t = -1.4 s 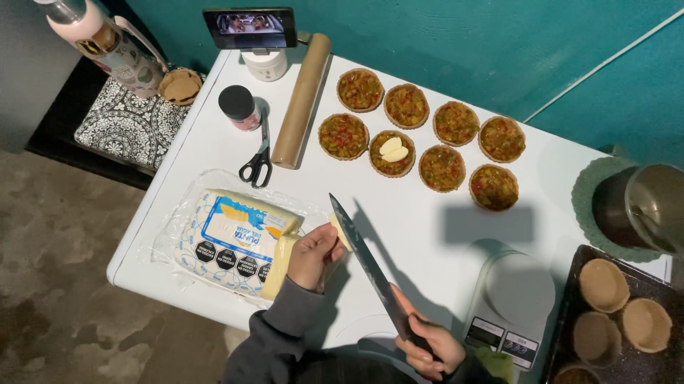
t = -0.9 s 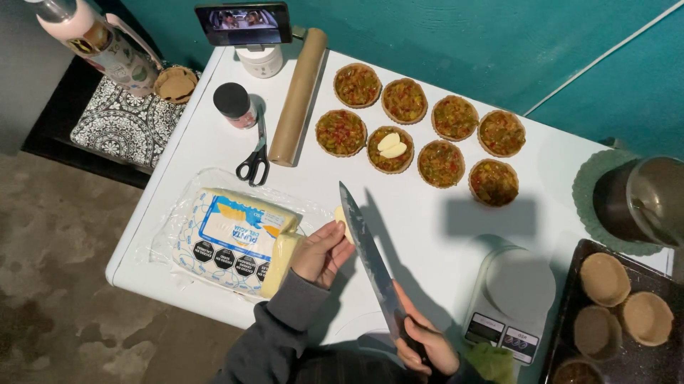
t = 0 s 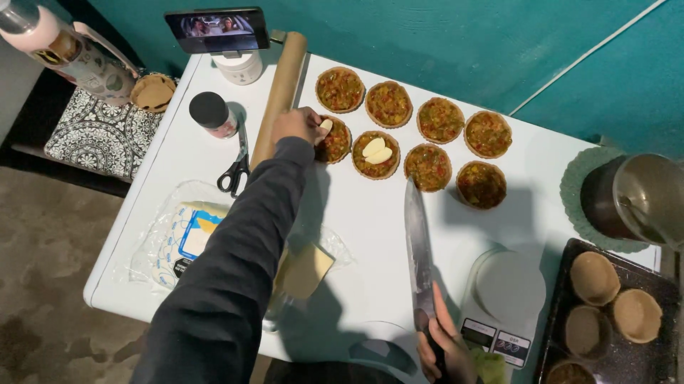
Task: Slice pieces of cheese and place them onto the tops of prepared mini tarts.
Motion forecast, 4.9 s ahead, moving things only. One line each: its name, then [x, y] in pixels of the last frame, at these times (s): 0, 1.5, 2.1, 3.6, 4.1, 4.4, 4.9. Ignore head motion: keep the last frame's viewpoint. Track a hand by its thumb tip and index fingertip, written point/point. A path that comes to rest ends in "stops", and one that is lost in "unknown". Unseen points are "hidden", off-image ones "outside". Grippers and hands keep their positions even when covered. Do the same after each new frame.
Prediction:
large kitchen knife: [422, 279] [363, 289] [360, 285] [374, 295] [377, 294] [379, 292] [407, 277]
oval cheese slice: [325, 126] [317, 137] stops
oval cheese slice: hidden hidden hidden [325, 260] [334, 253] [339, 246] [331, 227]
left hand: [324, 130]/[315, 122] [324, 292]/[318, 264] [312, 289]/[318, 264] [315, 261]/[327, 252] [327, 252]/[335, 248] [334, 244]/[339, 239] [326, 225]/[329, 220]
right hand: [431, 319]/[432, 284] [396, 333]/[381, 308] [395, 334]/[378, 297] [418, 338]/[398, 305] [422, 342]/[401, 309] [418, 343]/[403, 310] [445, 335]/[439, 344]

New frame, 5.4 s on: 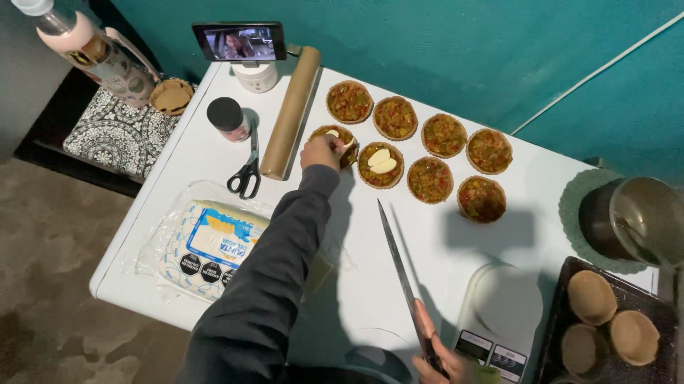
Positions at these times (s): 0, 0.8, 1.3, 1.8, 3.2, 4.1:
large kitchen knife: [404, 283] [404, 289] [396, 290] [387, 287] [361, 292] [356, 284]
left hand: [341, 148]/[339, 147] [334, 139]/[334, 136] [325, 148]/[328, 145] [338, 193]/[339, 168] [318, 285]/[317, 265] [317, 285]/[318, 269]
right hand: [434, 338]/[419, 307] [435, 335]/[415, 311] [431, 337]/[412, 310] [407, 342]/[407, 311] [395, 340]/[377, 309] [387, 322]/[373, 289]

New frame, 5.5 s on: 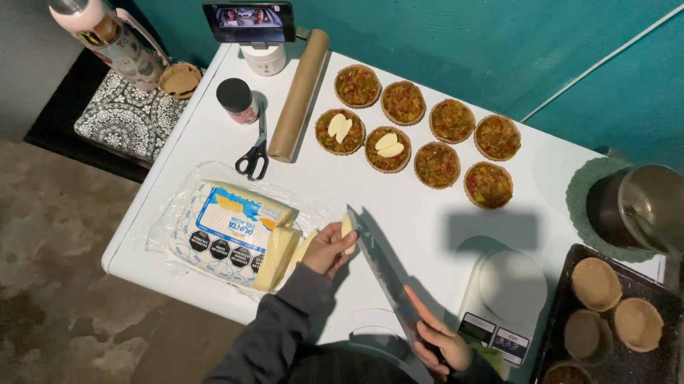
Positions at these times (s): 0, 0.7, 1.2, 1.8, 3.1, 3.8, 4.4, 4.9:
large kitchen knife: [389, 284] [469, 283] [463, 273] [369, 280] [347, 266] [384, 277] [384, 303] [392, 296]
oval cheese slice: [347, 231] [442, 162] [442, 159] [435, 160] stops
oval cheese slice: hidden hidden hidden hidden hidden [345, 217] [344, 254] [355, 244]
left hand: [353, 233]/[347, 230] [440, 164]/[435, 160] [424, 165]/[432, 160] [315, 267]/[319, 252] [313, 271]/[313, 253] [319, 256]/[318, 241] [337, 253]/[347, 253] [350, 249]/[353, 250]
right hand: [419, 323]/[406, 292] [479, 320]/[479, 293] [466, 315]/[468, 284] [398, 324]/[388, 288] [384, 303]/[364, 274] [406, 322]/[402, 285] [416, 342]/[402, 308] [426, 340]/[413, 305]

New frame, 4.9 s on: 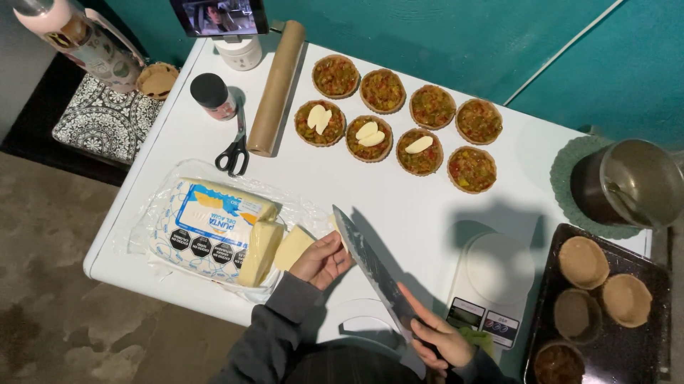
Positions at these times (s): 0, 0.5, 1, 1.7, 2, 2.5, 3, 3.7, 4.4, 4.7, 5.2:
large kitchen knife: [381, 282] [388, 286] [456, 254] [464, 268] [459, 264] [408, 260] [355, 267] [368, 259] [357, 269] [354, 266] [349, 261]
small cheese chunk: [293, 247] [293, 247] [293, 247] [293, 247] [293, 247] [298, 248] [303, 248] [315, 233] [323, 232] stops
oval cheese slice: [340, 231] [342, 245] [383, 179] [431, 152] stops
left hand: [335, 238]/[339, 238] [339, 245]/[341, 244] [382, 190]/[377, 182] [429, 159]/[427, 152] [431, 169]/[422, 153] [323, 245]/[310, 219] [313, 263]/[290, 229] [319, 251]/[309, 214] [330, 241]/[316, 215] stops
right hand: [415, 322]/[402, 289] [426, 329]/[410, 297] [459, 296]/[470, 261] [464, 307]/[477, 282] [458, 306]/[470, 280] [422, 309]/[431, 275] [381, 310]/[375, 275] [396, 305]/[391, 269] [376, 323]/[368, 285] [377, 321]/[367, 285] [383, 322]/[363, 285]

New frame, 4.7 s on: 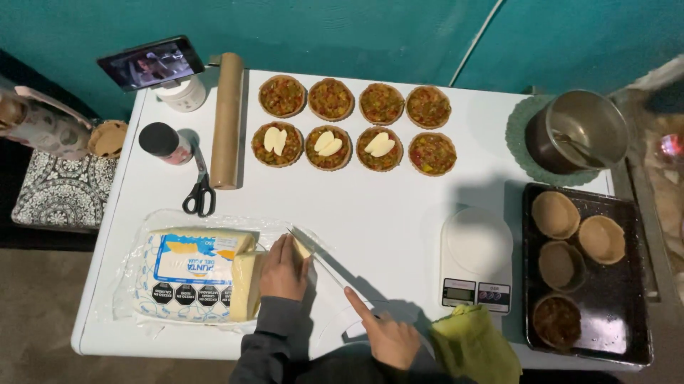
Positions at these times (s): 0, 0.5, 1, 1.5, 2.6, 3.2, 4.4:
large kitchen knife: [336, 276] [330, 272] [334, 278] [331, 277] [336, 268] [350, 283] [376, 261]
small cheese chunk: [299, 251] [299, 249] [296, 252] [296, 253] [292, 253] [280, 252] [280, 252]
oval cheese slice: hidden hidden hidden hidden hidden [302, 238] [267, 82]
left hand: [308, 259]/[288, 237] [308, 258]/[286, 237] [305, 261]/[288, 237] [305, 260]/[289, 239] [300, 262]/[282, 236] [297, 243]/[305, 241] [270, 88]/[260, 89]
right hand: [369, 324]/[352, 292] [375, 324]/[348, 292] [373, 326]/[350, 299] [367, 325]/[342, 299] [363, 311]/[359, 278] [383, 322]/[368, 288] [397, 307]/[393, 278]

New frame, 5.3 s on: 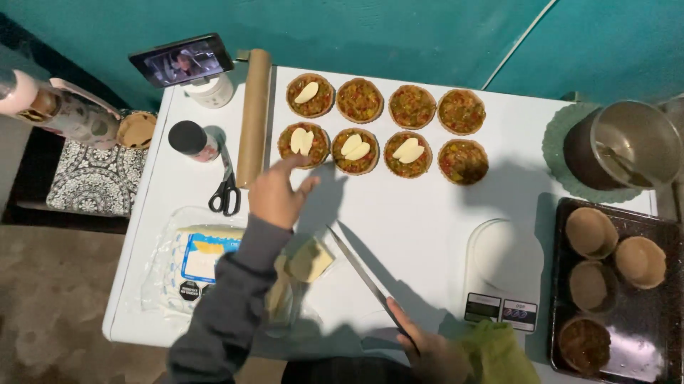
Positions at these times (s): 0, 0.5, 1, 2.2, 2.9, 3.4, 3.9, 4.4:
large kitchen knife: [370, 284] [363, 293] [357, 295] [354, 277] [378, 288] [390, 276] [413, 263] [415, 265]
oval cheese slice: hidden hidden hidden hidden [330, 239] [346, 230] [373, 211] [371, 215]
left hand: [317, 177]/[306, 158] [320, 279]/[318, 261] [320, 275]/[315, 256] [312, 275]/[312, 254] [318, 248]/[329, 234] [339, 229]/[347, 228] [365, 211]/[370, 213] [366, 214]/[369, 214]
right hand: [401, 333]/[396, 300] [391, 348]/[378, 311] [394, 344]/[371, 320] [388, 312]/[371, 284] [415, 331]/[398, 294] [428, 326]/[411, 288] [445, 312]/[430, 275] [449, 315]/[436, 278]

